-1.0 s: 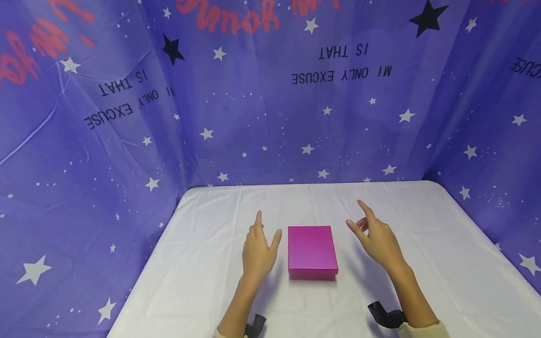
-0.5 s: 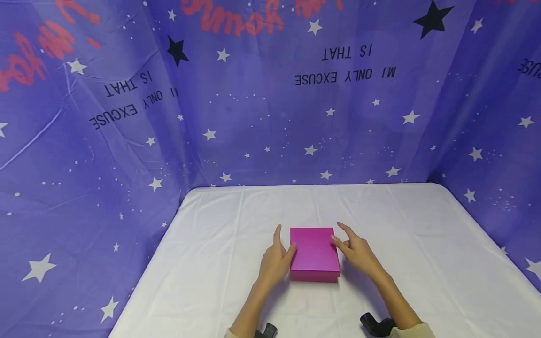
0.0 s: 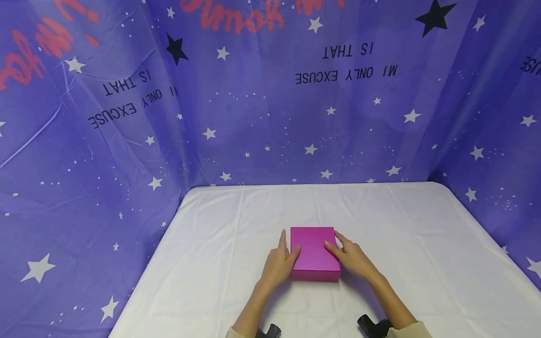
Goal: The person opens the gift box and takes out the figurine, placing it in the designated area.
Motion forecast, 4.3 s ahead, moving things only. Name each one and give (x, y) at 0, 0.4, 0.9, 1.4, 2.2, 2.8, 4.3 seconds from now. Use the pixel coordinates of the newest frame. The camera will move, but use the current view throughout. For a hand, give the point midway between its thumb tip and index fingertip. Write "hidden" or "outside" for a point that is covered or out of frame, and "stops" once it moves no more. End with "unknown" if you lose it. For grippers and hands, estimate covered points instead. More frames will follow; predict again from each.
magenta gift box lid: (315, 250) (315, 250) (315, 250) (315, 246) (306, 233) (293, 216) (268, 220)
left hand: (291, 239) (294, 240) (294, 239) (294, 237) (284, 223) (276, 220) (249, 243)
right hand: (328, 238) (328, 239) (328, 238) (329, 234) (321, 219) (314, 220) (290, 241)

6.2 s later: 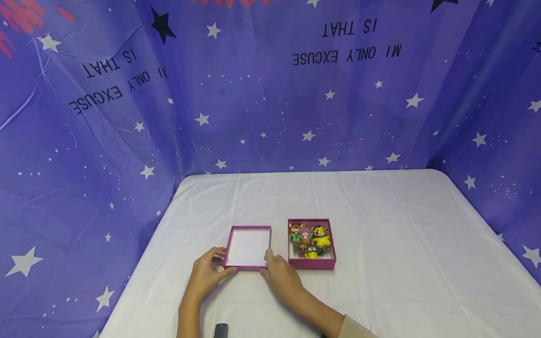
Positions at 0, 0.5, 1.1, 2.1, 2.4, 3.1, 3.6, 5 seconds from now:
small pink and green figurine: (305, 234) (305, 234) (305, 234) (305, 234) (305, 234) (305, 234) (308, 235) (337, 219)
left hand: (230, 264) (230, 256) (279, 230) (298, 244) stops
right hand: (262, 267) (261, 269) (304, 237) (325, 244) (327, 243) (309, 233) (305, 237) (336, 220)

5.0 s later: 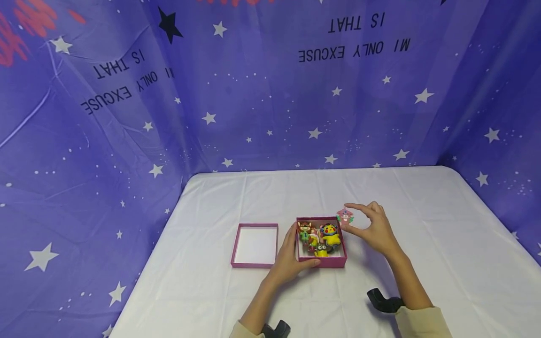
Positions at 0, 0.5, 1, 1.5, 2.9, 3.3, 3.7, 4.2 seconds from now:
small pink and green figurine: (345, 216) (364, 230) (368, 235) (367, 235) hidden hidden hidden hidden
right hand: (344, 217) (363, 229) (365, 234) (365, 233) (328, 236) stops

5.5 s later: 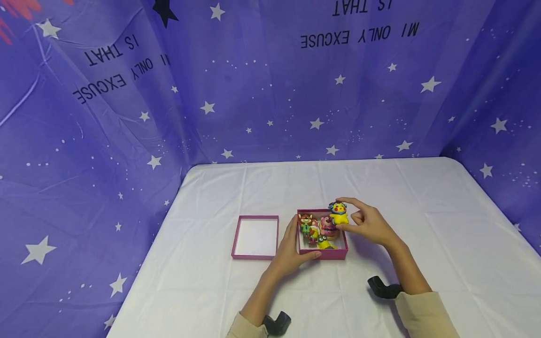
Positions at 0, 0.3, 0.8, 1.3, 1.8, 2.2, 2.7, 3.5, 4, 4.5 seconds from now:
yellow Pikachu figurine with blue hood: (339, 213) (350, 208) (387, 206) (399, 221) (396, 223) stops
right hand: (337, 215) (349, 208) (388, 206) (402, 219) (399, 223) (399, 226) (400, 226) (354, 207) (307, 225) (304, 228)

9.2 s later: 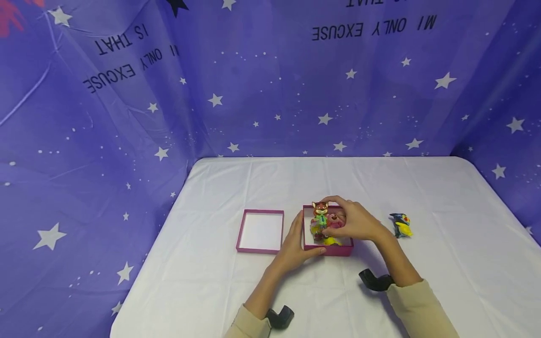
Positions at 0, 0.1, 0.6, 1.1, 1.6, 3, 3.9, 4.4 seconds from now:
fox figurine in green shirt: (321, 217) (330, 213) (410, 196) (436, 217) (430, 223) hidden (428, 225) (428, 225)
right hand: (322, 219) (331, 215) (411, 198) (438, 218) (433, 224) (371, 206) (314, 229) (315, 230)

